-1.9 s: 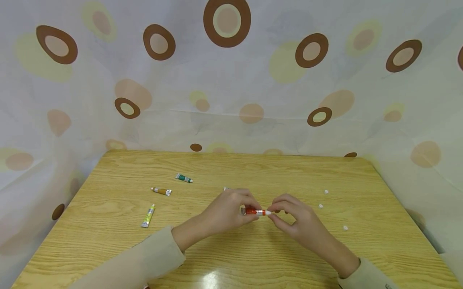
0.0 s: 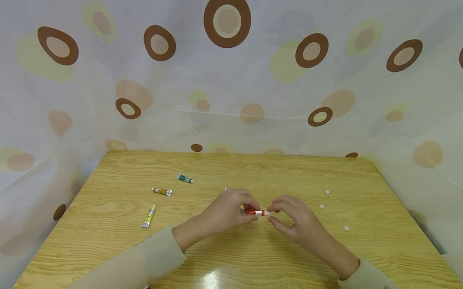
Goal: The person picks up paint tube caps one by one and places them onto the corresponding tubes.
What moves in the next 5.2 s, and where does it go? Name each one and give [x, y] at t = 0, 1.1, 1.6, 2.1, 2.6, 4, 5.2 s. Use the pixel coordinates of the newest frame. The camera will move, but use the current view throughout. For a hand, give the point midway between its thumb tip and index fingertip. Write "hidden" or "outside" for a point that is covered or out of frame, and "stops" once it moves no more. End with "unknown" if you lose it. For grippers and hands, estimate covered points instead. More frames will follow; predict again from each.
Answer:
orange paint tube: [255, 213] [254, 213] [255, 213] [255, 213] [248, 211] [234, 207] [235, 208]
small white tube cap: [268, 214] [268, 214] [269, 214] [267, 214] [261, 212] [244, 208] [245, 209]
left hand: [263, 213] [263, 213] [264, 214] [263, 213] [257, 212] [243, 206] [245, 207]
right hand: [272, 213] [270, 213] [272, 213] [268, 212] [273, 211] [328, 237] [347, 276]

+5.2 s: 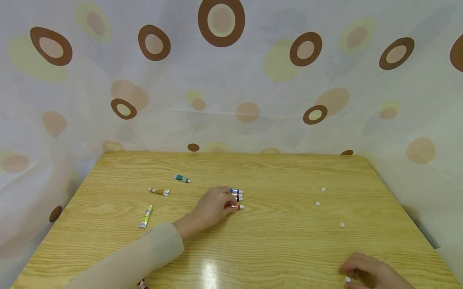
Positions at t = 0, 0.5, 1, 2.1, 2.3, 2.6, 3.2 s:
small white tube cap: [348, 279] [347, 276] [342, 274] [341, 273] [340, 273] [335, 267] [319, 250]
left hand: [242, 206] [241, 205] [241, 204] [242, 202] [241, 203] [238, 201] [220, 209]
right hand: [343, 271] [343, 271] [338, 270] [338, 270] [336, 270] [331, 265] [318, 248]

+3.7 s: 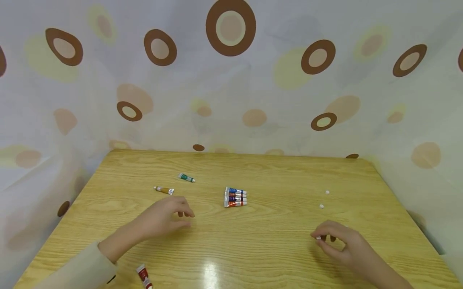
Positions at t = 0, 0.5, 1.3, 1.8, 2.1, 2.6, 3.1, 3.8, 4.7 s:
dark red paint tube: [145, 277] [145, 277] [145, 276] [151, 272] [162, 266] [183, 252] [200, 241] [225, 220] [245, 215]
small white tube cap: [318, 238] [313, 234] [314, 231] [312, 230] [312, 230] [306, 228] [297, 223] [278, 220] [263, 216]
left hand: [199, 219] [177, 252] [165, 279] [171, 276] [179, 270] [199, 254] [214, 242] [237, 221] [258, 214]
right hand: [316, 237] [312, 231] [313, 228] [311, 227] [312, 228] [307, 226] [299, 222] [281, 219] [268, 215]

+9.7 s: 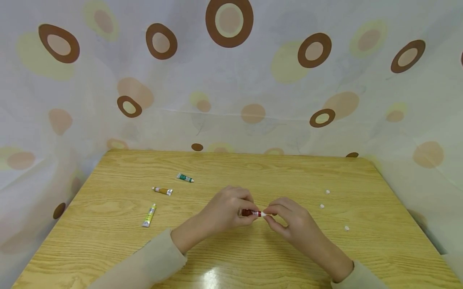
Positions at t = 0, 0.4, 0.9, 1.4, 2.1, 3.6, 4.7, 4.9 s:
dark red paint tube: [250, 213] [249, 213] [243, 208] [236, 208] [236, 208] [238, 208] [234, 209] [234, 209]
small white tube cap: [264, 214] [264, 214] [255, 209] [246, 208] stops
left hand: [262, 212] [261, 212] [254, 208] [247, 207] [245, 207] [244, 208] [234, 199] [226, 197]
right hand: [269, 212] [267, 213] [273, 210] [285, 209] [303, 206] [319, 205] [318, 202] [319, 200]

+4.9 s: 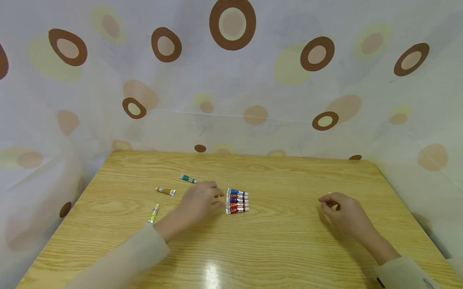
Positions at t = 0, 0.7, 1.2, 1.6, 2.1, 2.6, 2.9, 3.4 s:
yellow paint tube: [153, 214] [153, 214] [153, 214] [153, 214] [153, 214] [157, 211] [169, 206] [191, 202]
small white tube cap: [323, 204] [321, 202] [323, 202] [324, 205] [323, 207] [321, 207] [315, 206] [304, 204]
left hand: [229, 198] [196, 201] [172, 204] [165, 207] [165, 212] [170, 210] [183, 205] [205, 201]
right hand: [322, 202] [318, 200] [323, 201] [326, 205] [325, 206] [323, 206] [316, 204] [306, 202]

